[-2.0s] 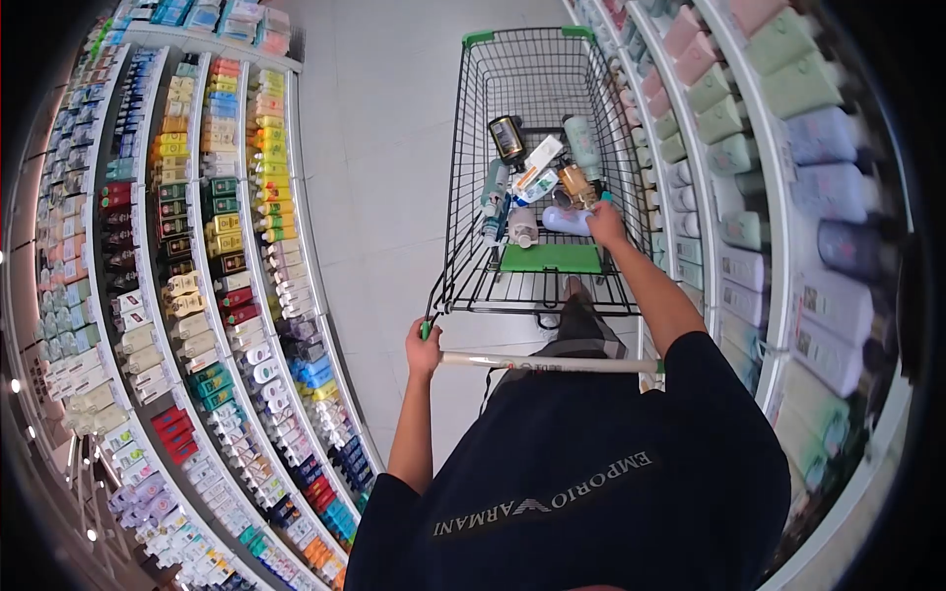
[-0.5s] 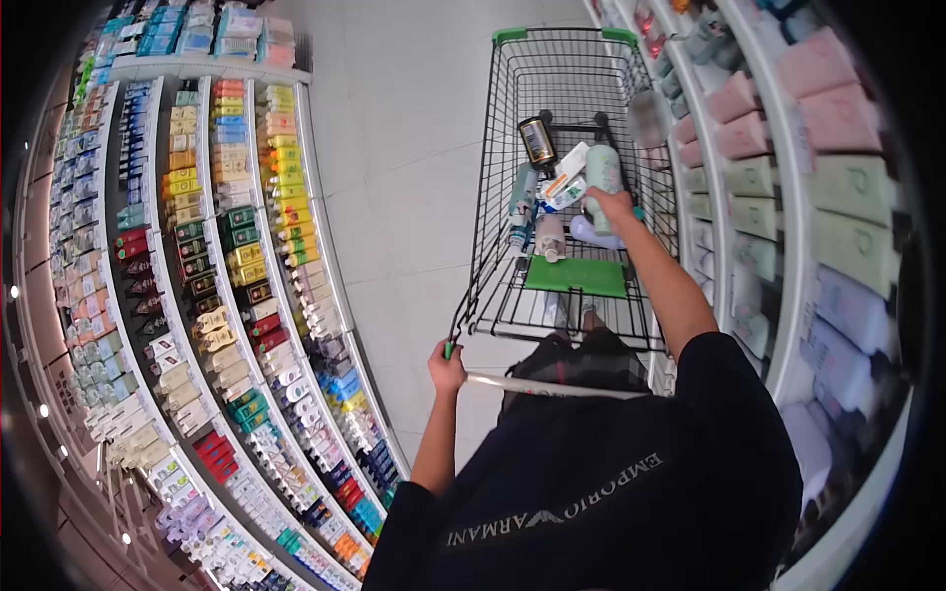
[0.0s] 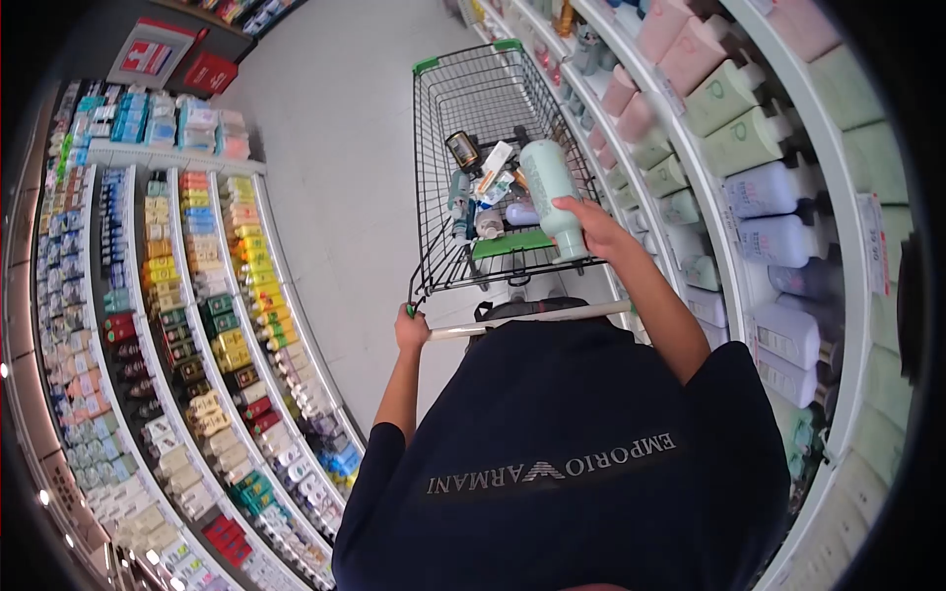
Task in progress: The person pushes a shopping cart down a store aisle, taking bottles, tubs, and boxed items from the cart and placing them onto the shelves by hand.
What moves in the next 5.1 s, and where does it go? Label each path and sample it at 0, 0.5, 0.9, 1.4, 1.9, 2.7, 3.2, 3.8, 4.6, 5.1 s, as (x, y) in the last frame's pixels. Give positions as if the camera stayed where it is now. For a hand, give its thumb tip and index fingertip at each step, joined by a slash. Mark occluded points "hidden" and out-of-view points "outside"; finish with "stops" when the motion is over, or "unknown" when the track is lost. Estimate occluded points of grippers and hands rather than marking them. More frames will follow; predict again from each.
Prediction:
wire shopping cart with green trim: (495, 177) (488, 143) (513, 126) (513, 126) (513, 126) (508, 129) (511, 128) (507, 128) (504, 130) (507, 137)
mint green bottle: (551, 192) (594, 201) (594, 254) (637, 282) (646, 289) (687, 253) (691, 247) (689, 246) (689, 245) (699, 276)
left hand: (418, 315)/(413, 305) (438, 250)/(444, 217) (585, 215)/(601, 235) (600, 273)/(630, 250) (587, 277)/(600, 235) (526, 254)/(536, 222) stops
right hand: (555, 203)/(549, 207) (592, 243)/(607, 209) (625, 298)/(634, 236) (635, 303)/(665, 280) (653, 288)/(667, 285) (674, 247)/(706, 254) (678, 238)/(708, 249) (703, 239)/(721, 244) (706, 236)/(720, 243) (648, 284)/(671, 278)

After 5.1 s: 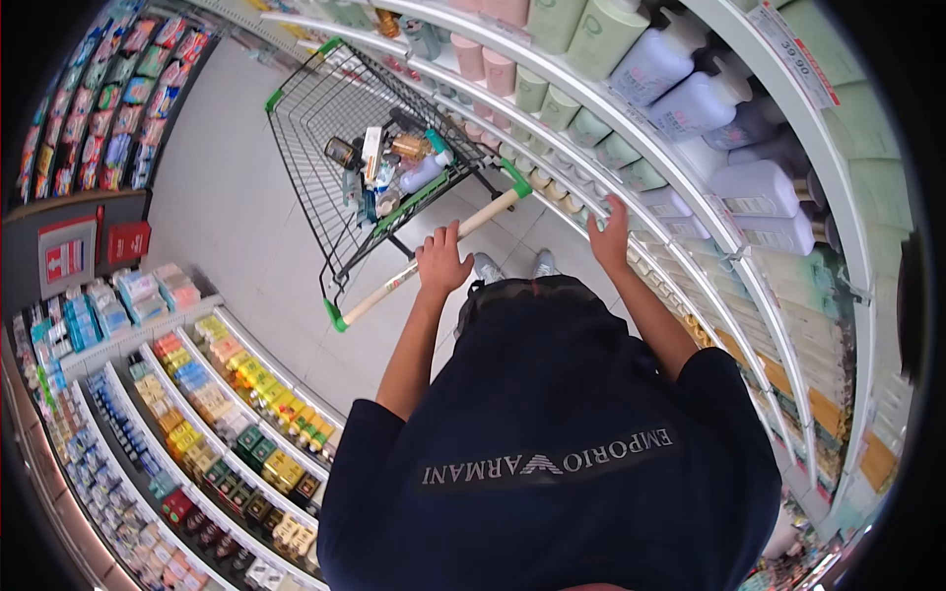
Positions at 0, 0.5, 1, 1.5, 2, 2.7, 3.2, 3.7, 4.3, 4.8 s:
wire shopping cart with green trim: (377, 165) (382, 179) (388, 195) (391, 207) (383, 209) (388, 204) (395, 210) (395, 208) (406, 192) (406, 192)
lavender pump bottle: (421, 173) (421, 173) (421, 173) (445, 207) (449, 211) (446, 212) (454, 210) (460, 203) (548, 241) (676, 221)
left hand: (469, 257)/(455, 221) (494, 284)/(478, 245) (443, 318)/(435, 327) (445, 342)/(443, 353) (451, 346)/(449, 356) (448, 345)/(446, 353) (447, 340)/(445, 348) (436, 316)/(436, 322) (516, 212)/(533, 206) (609, 203)/(608, 169)
right hand: (593, 212)/(612, 194) (522, 202)/(536, 177) (483, 206)/(480, 194) (474, 213)/(471, 199) (477, 216)/(473, 191) (472, 222)/(467, 200) (467, 216)/(478, 200) (489, 213)/(501, 197) (595, 265)/(595, 212) (666, 231)/(684, 207)

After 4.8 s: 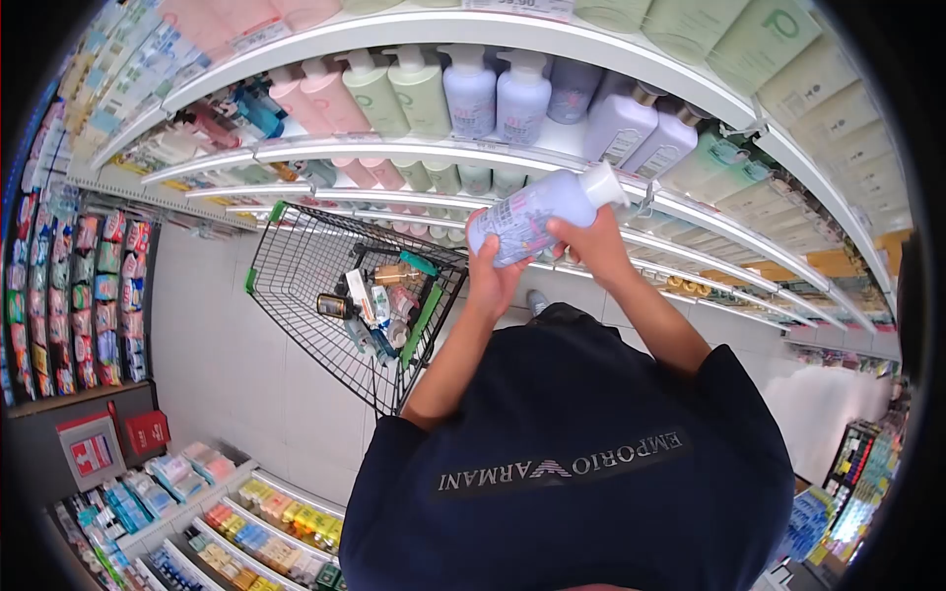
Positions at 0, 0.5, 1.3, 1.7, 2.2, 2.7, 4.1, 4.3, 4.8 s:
lavender pump bottle: (540, 214) (592, 123) (570, 112) stops
left hand: (491, 235)/(485, 207) (526, 292)/(514, 261) (512, 310)/(507, 290) (512, 313)/(507, 295) (512, 313)/(507, 297) (511, 312)/(508, 297) (507, 310)/(505, 299) (504, 310)/(501, 303) (505, 314)/(491, 306)
right hand: (545, 226)/(559, 196) (580, 142)/(600, 102) (555, 132)/(577, 96) (553, 133)/(581, 95) (556, 124)/(590, 101) (553, 110)/(590, 89) (568, 114)/(577, 90) (562, 114)/(577, 98) (565, 115)/(578, 106)

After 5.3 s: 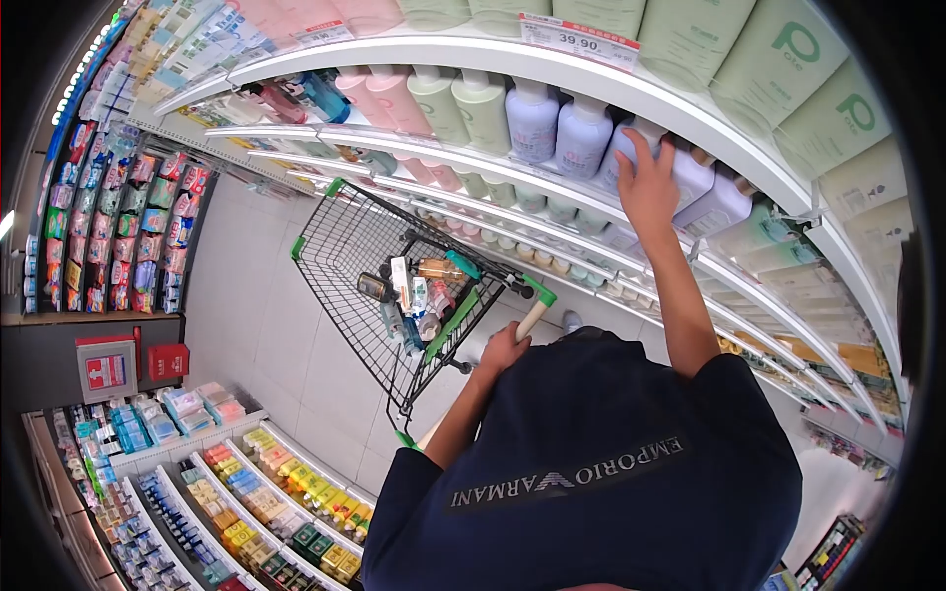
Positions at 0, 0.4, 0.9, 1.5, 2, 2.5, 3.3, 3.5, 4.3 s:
wire shopping cart with green trim: (404, 290) (400, 288) (402, 289) (405, 299) (380, 315) (344, 323) (291, 308) (274, 301) (233, 297)
left hand: (530, 339)/(519, 330) (530, 339)/(520, 331) (524, 350)/(510, 342) (455, 416)/(449, 419) (458, 410)/(452, 415) (423, 387)/(420, 398) (359, 360)/(360, 367) (339, 352)/(341, 359) (284, 342)/(288, 351)
right hand: (618, 154)/(628, 130) (643, 175)/(637, 139) (542, 287)/(540, 269) (526, 296)/(518, 292) (505, 283)/(498, 283) (457, 259)/(450, 260) (374, 236)/(373, 237) (350, 233)/(350, 232) (286, 237)/(285, 238)

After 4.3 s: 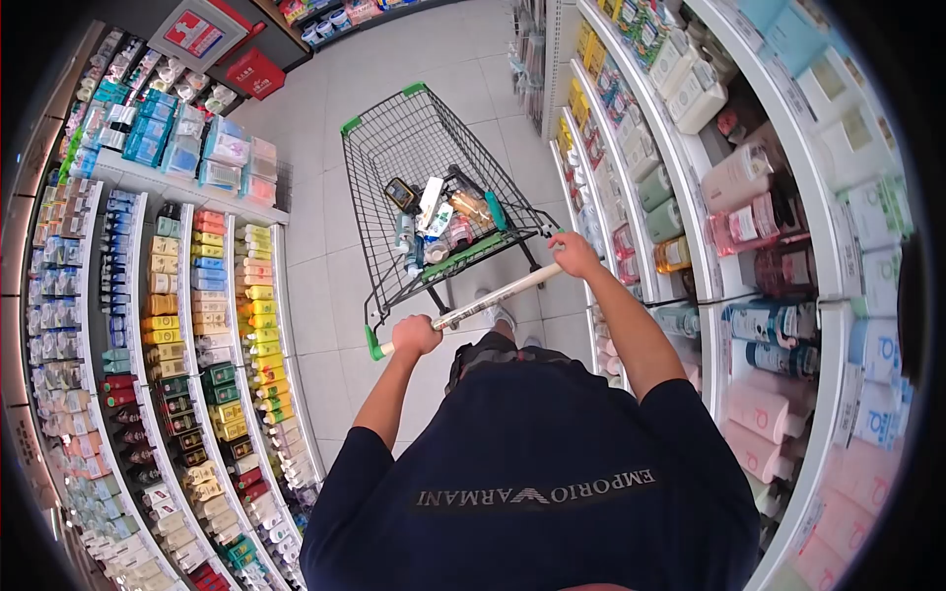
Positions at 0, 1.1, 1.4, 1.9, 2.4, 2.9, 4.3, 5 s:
wire shopping cart with green trim: (433, 207) (377, 118) (377, 107) (361, 112) (318, 138) (281, 165) (265, 166) (253, 201)
left hand: (437, 328)/(427, 331) (400, 210)/(386, 224) (409, 204)/(396, 209) (412, 200)/(402, 208) (401, 186)/(395, 204) (364, 186)/(366, 199) (353, 134)/(360, 144) (336, 144)/(345, 152)
right hand: (557, 254)/(552, 248) (466, 125)/(478, 114) (461, 106)/(472, 99) (437, 95)/(442, 90) (391, 96)/(394, 90) (367, 102)/(348, 100) (308, 94)/(309, 96) (283, 120)/(284, 121)

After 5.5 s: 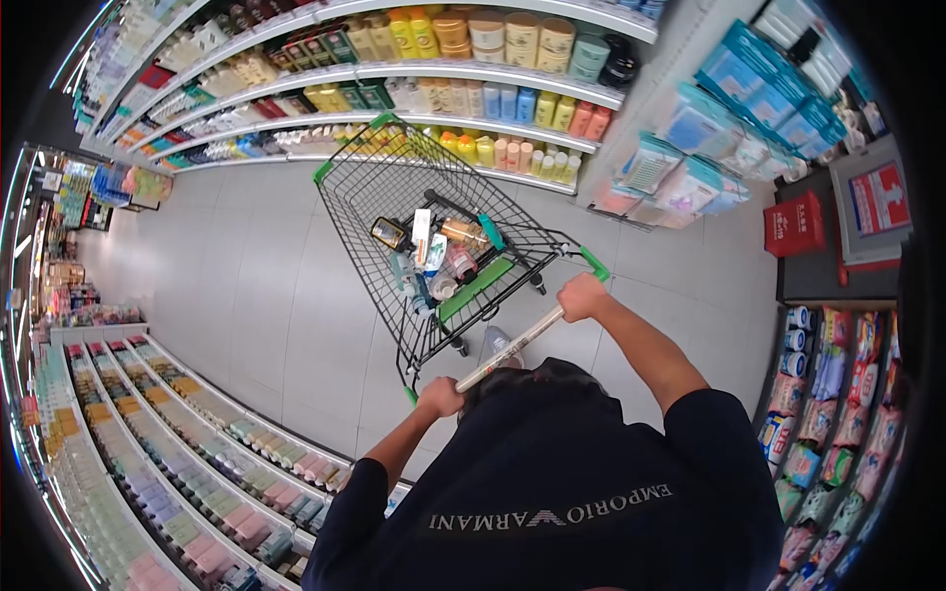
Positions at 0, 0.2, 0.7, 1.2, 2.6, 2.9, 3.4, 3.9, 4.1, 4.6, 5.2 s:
wire shopping cart with green trim: (429, 247) (415, 238) (392, 213) (383, 183) (329, 173) (305, 176) (278, 176) (264, 169) (259, 168) (249, 169) (234, 190)
left hand: (463, 393)/(457, 393) (458, 379)/(451, 379) (440, 340)/(435, 344) (429, 304)/(424, 309) (390, 263)/(389, 271) (358, 254)/(358, 262) (323, 245)/(324, 253) (192, 118)/(185, 115) (142, 71)/(119, 79) (112, 106)/(120, 71) (107, 178)/(111, 161)
right hand: (574, 311)/(576, 308) (564, 291)/(566, 286) (536, 241)/(536, 237) (510, 196)/(508, 194) (439, 152)/(440, 150) (407, 150)/(409, 149) (370, 144)/(372, 142) (341, 141)/(342, 139) (328, 142)/(330, 141) (308, 143)/(308, 142) (288, 143)/(289, 139)

